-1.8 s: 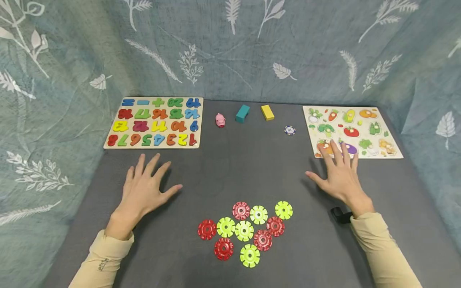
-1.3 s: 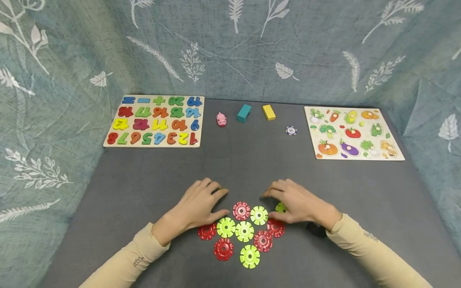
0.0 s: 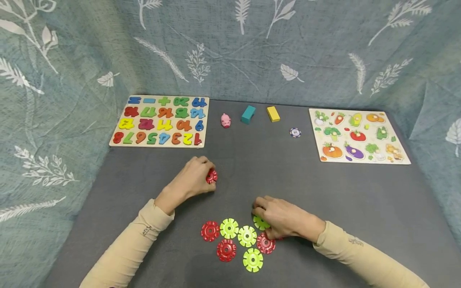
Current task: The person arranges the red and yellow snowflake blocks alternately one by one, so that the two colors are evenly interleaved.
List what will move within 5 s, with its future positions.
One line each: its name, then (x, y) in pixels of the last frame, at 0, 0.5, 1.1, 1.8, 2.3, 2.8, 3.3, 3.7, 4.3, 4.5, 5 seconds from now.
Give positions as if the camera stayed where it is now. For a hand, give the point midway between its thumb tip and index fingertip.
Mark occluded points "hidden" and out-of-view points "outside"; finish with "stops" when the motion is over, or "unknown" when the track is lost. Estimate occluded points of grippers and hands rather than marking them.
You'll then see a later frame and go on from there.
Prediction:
red snowflake block: (211, 176) (195, 170) (195, 170) (196, 170) hidden hidden hidden hidden hidden hidden hidden
yellow snowflake block: (261, 221) (256, 204) (217, 165) (209, 167) stops
red snowflake block: (279, 229) (279, 229) (279, 229) (279, 229) (279, 229) (279, 229) (279, 232) (280, 233) (253, 187) (240, 175) (226, 168)
left hand: (206, 176) (191, 170) (191, 170) (192, 170) (204, 167) stops
right hand: (251, 219) (244, 202) (207, 164) (199, 167) (215, 165) (247, 189) (268, 231) (270, 230) (242, 188) (231, 176) (217, 169)

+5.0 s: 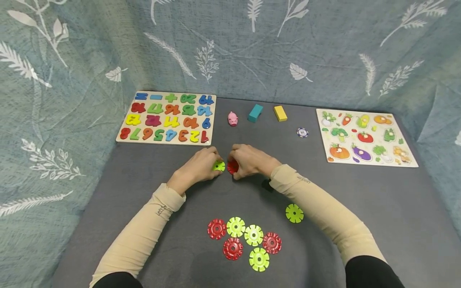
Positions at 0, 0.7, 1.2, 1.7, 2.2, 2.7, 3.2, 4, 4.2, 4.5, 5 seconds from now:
yellow snowflake block: (295, 213) (295, 213) (295, 213) (295, 213) (295, 213) (295, 213) (297, 213) (293, 209) (291, 202) (279, 186) (255, 168)
left hand: (214, 166) (213, 167) (213, 167) (221, 167) (229, 168) stops
right hand: (224, 167) (222, 167) (221, 166) (230, 167) (244, 171) (268, 193) (282, 212) (280, 209) (277, 201) (266, 187) (244, 170)

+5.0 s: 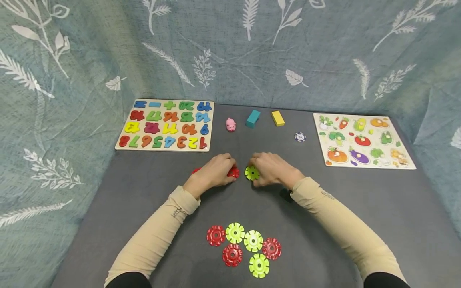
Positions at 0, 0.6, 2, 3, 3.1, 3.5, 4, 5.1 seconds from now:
red snowflake block: (271, 249) (271, 249) (271, 249) (271, 249) (271, 249) (272, 248) (270, 251) (278, 217)
left hand: (227, 173) (227, 173) (232, 170) (242, 172) stops
right hand: (243, 174) (238, 173) (242, 173) (260, 227) (261, 235) (263, 244) (262, 247) (268, 216)

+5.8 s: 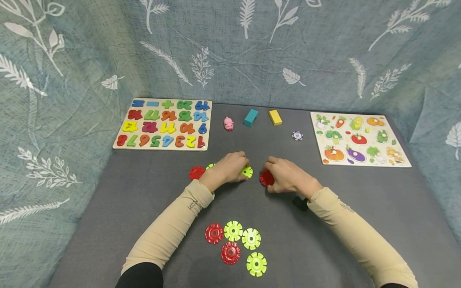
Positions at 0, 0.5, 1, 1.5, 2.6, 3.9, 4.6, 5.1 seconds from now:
left hand: (239, 172) (239, 173) (239, 173) (239, 172) (248, 171) (254, 173) stops
right hand: (257, 179) (250, 172) (248, 173) (248, 173) (257, 171) (252, 223) (247, 265) (247, 265)

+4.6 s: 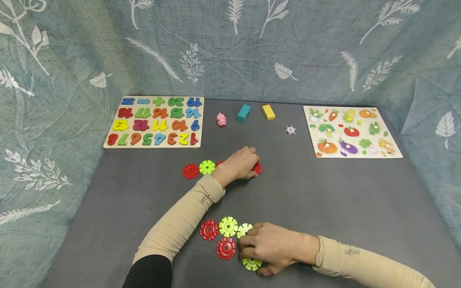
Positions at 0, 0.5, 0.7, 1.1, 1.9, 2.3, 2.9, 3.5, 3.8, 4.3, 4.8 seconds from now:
yellow snowflake block: (251, 259) (251, 261) (252, 266) (253, 269) (270, 202) (274, 178) (270, 169) stops
right hand: (242, 260) (242, 260) (244, 261) (246, 263) (259, 201) (262, 180) (258, 170) (257, 169) (257, 170) (257, 170) (242, 215)

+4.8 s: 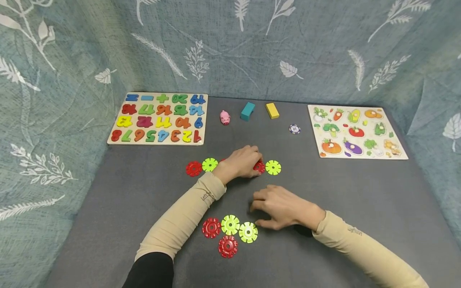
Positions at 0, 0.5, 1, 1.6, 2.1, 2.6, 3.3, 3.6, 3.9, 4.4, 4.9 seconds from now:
red snowflake block: (228, 246) (228, 246) (227, 249) (228, 257) (233, 257) (249, 251) (290, 190) (293, 174) (292, 168) stops
left hand: (251, 168) (251, 168) (251, 167) (251, 167) (256, 166) (266, 167) stops
right hand: (245, 214) (226, 244) (219, 246) (225, 252) (230, 251) (242, 245) (278, 191) (281, 176) (279, 170) stops

